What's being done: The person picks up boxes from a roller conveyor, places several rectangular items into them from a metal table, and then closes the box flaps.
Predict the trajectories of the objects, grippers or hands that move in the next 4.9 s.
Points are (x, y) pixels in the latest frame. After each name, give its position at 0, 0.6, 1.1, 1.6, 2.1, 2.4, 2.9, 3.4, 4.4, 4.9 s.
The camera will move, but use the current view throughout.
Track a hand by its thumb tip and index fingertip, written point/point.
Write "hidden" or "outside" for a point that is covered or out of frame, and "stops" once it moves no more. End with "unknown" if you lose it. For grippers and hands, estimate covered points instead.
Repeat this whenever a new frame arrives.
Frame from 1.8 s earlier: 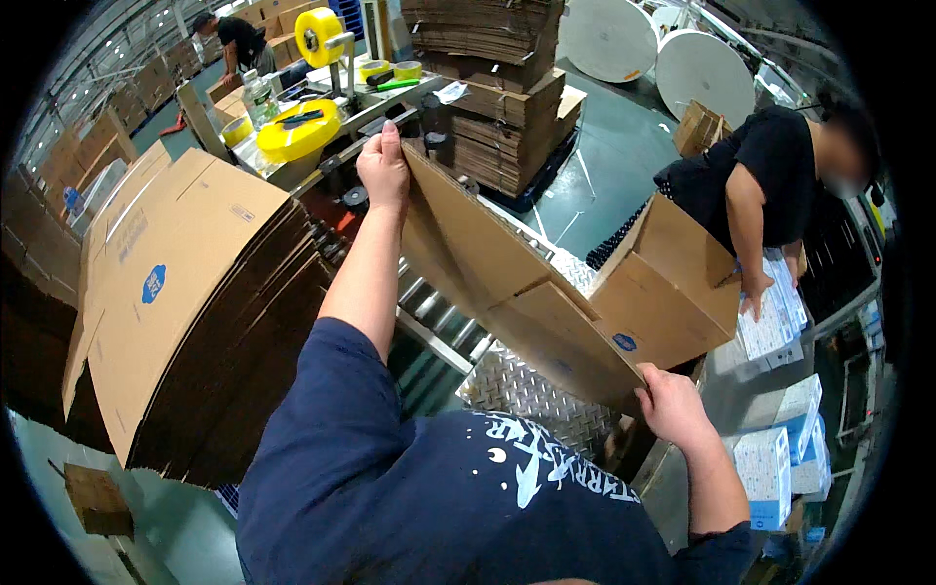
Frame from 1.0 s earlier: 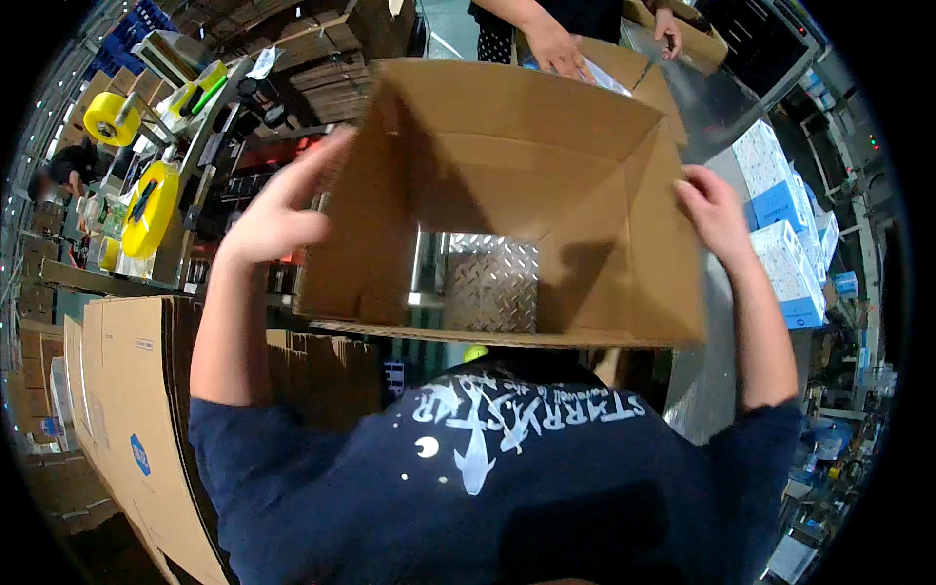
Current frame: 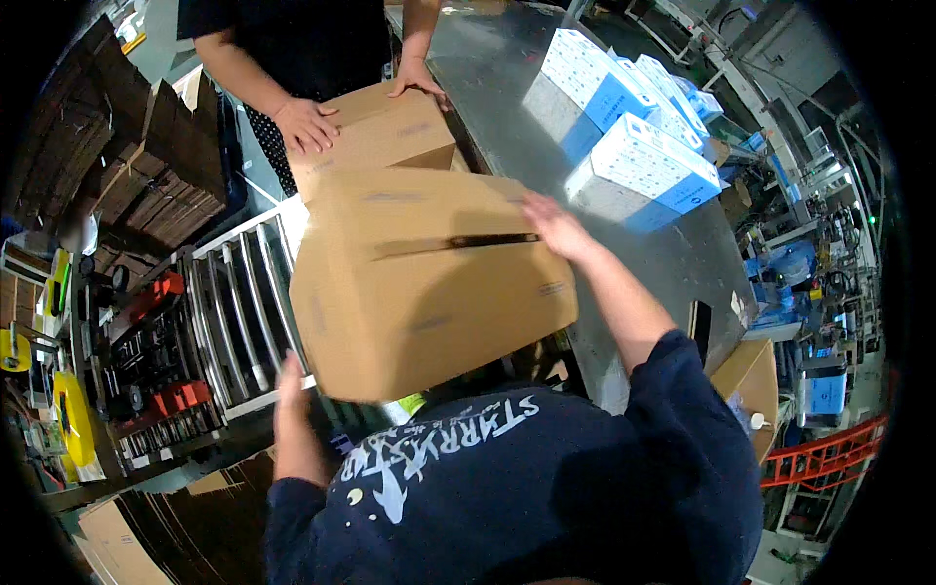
brown cardboard box: (431, 278) (420, 300) (408, 278) (345, 301) (355, 314) (418, 283) (373, 291) (410, 230) stops
blue and white tissue pack: (654, 165) (654, 165) (654, 165) (654, 165) (654, 165) (673, 170) (584, 169) (584, 169) (575, 191) (588, 120)
blue and white tissue pack: (592, 83) (592, 83) (592, 83) (592, 83) (592, 83) (592, 83) (599, 87) (603, 117) (615, 217) (659, 161)
blue and white tissue pack: hidden (660, 98) (660, 98) (660, 98) (660, 98) (660, 98) (660, 98) (654, 96) (676, 225) (741, 197)
left hand: (289, 351)/(301, 355) (304, 356)/(328, 360) (292, 365)/(312, 360) (362, 409)/(381, 365) (287, 366)/(249, 349) (349, 333)/(321, 298) (316, 346)/(316, 328) (505, 218)/(500, 199) (594, 192)/(577, 182) (551, 232)/(560, 185)
right hand: (522, 223)/(518, 201) (520, 245)/(520, 224) (529, 235)/(523, 222) (421, 260)/(408, 203) (469, 291)/(464, 271) (638, 186)/(636, 142) (618, 110)/(628, 94) (639, 124)/(654, 108) (675, 230)/(669, 214) (663, 270)/(670, 248)

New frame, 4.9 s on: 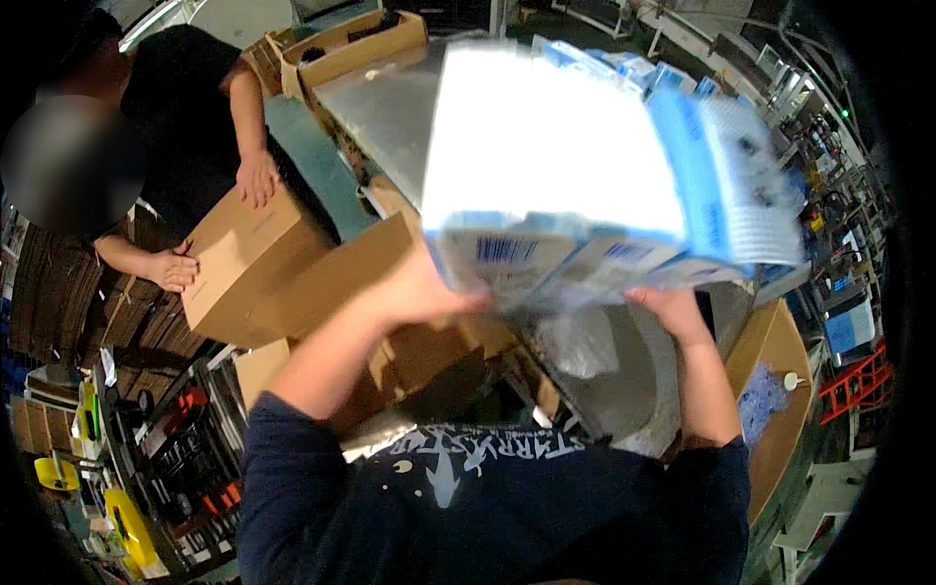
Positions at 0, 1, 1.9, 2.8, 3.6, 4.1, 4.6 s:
brown cardboard box: (373, 329) (373, 329) (373, 329) (373, 329) (373, 329) (372, 381) (369, 364)
blue and white tissue pack: (497, 175) (397, 330) (390, 327) (390, 327) hidden hidden hidden
blue and white tissue pack: (592, 183) (416, 359) (416, 359) (416, 359) hidden hidden hidden
blue and white tissue pack: (687, 190) (447, 392) (438, 370) (440, 371) hidden hidden hidden
blue and white tissue pack: (620, 92) (620, 92) (620, 92) (620, 92) (492, 207) (335, 345) (364, 333)
blue and white tissue pack: (635, 120) (635, 120) hidden (571, 189) (511, 242) (368, 386) (393, 357)
blue and white tissue pack: hidden hidden hidden (555, 105) (584, 222) (408, 419) (414, 398)
left hand: (485, 307)/(488, 254) (403, 364)/(392, 320) (414, 386)/(413, 367) (423, 343)/(425, 336) (461, 239)/(454, 233) (311, 359)/(309, 326) (400, 403)/(395, 343)
right hand: (626, 297)/(631, 267) (582, 208)/(582, 191) unknown

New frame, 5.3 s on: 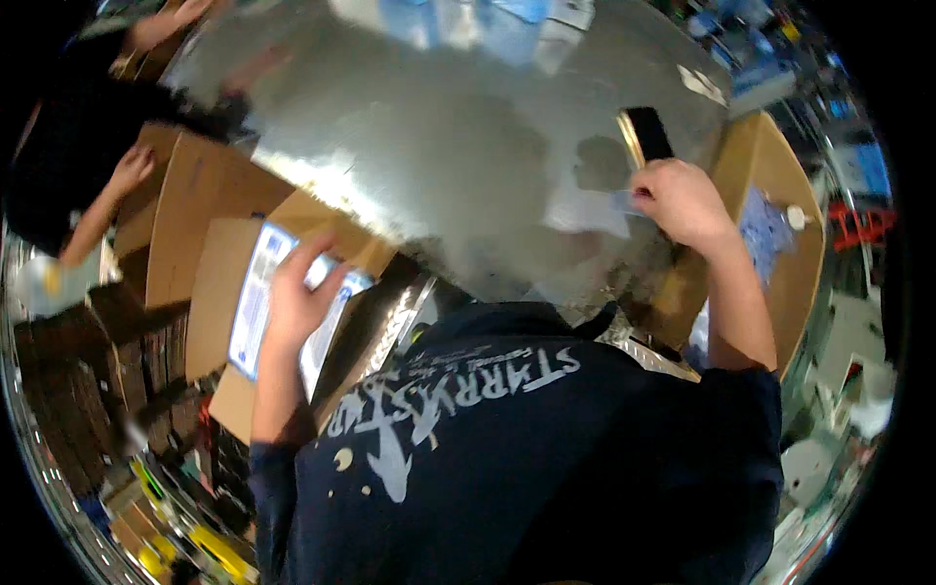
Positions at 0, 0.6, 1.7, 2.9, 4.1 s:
brown cardboard box: (292, 314) (292, 314) (305, 343) (291, 340) (213, 457)
small clear plastic packet: (620, 208) (291, 416) hidden hidden hidden
left hand: (344, 269)/(329, 238) (285, 428)/(289, 415) (265, 440)/(265, 435) (226, 389)/(215, 385) (233, 484)/(213, 488)
right hand: (640, 205)/(644, 201) (318, 394)/(306, 390) (361, 303)/(375, 306) (297, 329)/(301, 315) (378, 320)/(382, 318)

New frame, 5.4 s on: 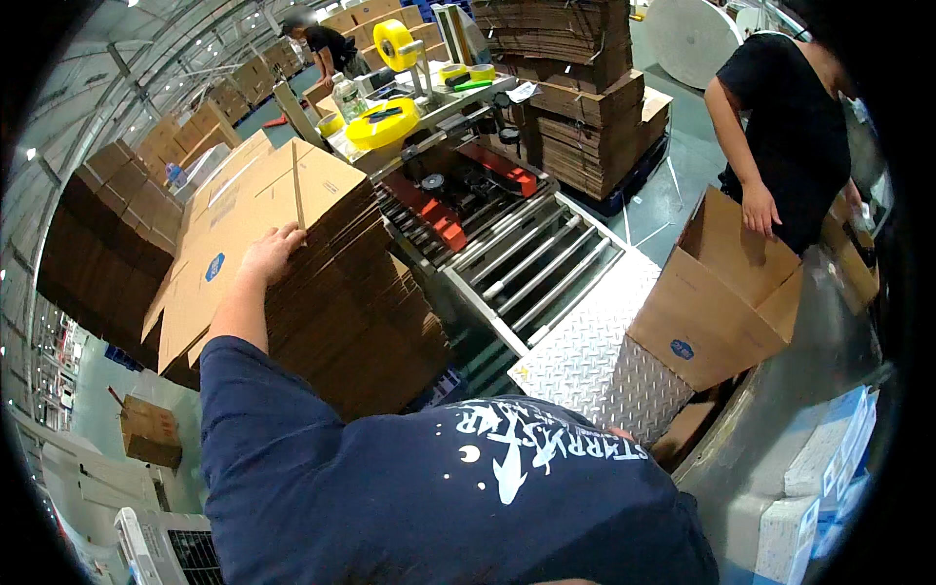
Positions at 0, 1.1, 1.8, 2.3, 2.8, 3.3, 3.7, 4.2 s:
brown cardboard box: (241, 241) (531, 122) (607, 283) (645, 311) (647, 370) (626, 282) (653, 362) (623, 364)
left hand: (284, 273)/(298, 235) outside (533, 186)/(570, 145) (505, 318)/(554, 307) (521, 275)/(541, 288) (511, 194)/(519, 192) (553, 343)/(581, 321) (532, 319)/(550, 304)
right hand: (593, 437)/(597, 436) (641, 350)/(665, 293) (681, 380)/(685, 392) (636, 342)/(638, 324) (675, 406)/(691, 384) (687, 364)/(682, 349) (713, 465)/(731, 440) (687, 463)/(688, 457)

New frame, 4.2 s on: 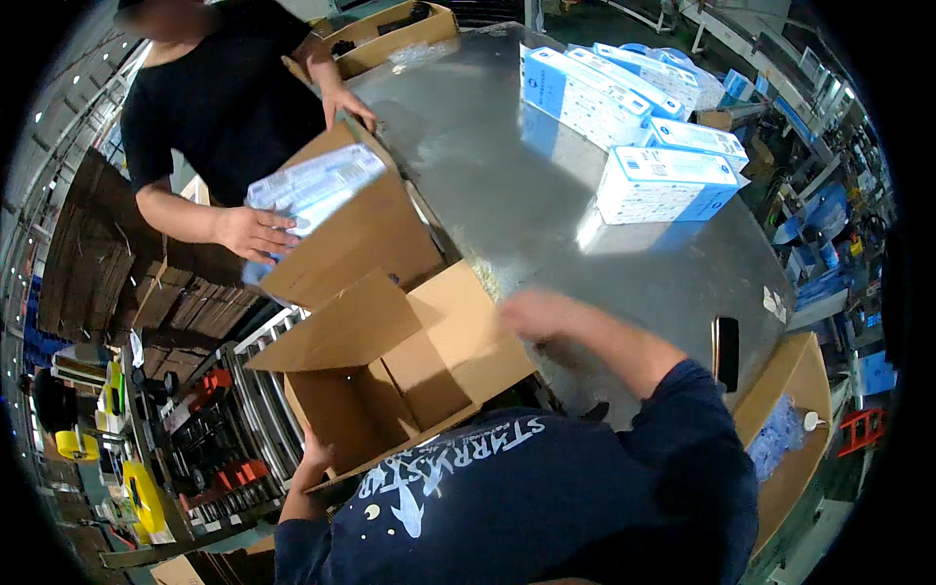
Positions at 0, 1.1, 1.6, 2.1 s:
brown cardboard box: (392, 369) (400, 364) (437, 303) (437, 303)
blue and white tissue pack: (585, 97) (577, 99) (584, 169) (584, 169)
blue and white tissue pack: (699, 142) (699, 142) (679, 133) (673, 157)
blue and white tissue pack: (667, 186) (667, 186) (687, 223) (698, 233)
left hand: (334, 440)/(323, 418) (350, 457)/(337, 439) (380, 321)/(386, 302) (500, 285)/(507, 263)
right hand: (511, 323)/(507, 318) (611, 118)/(622, 90) (634, 179)/(645, 147) (645, 229)/(644, 225)

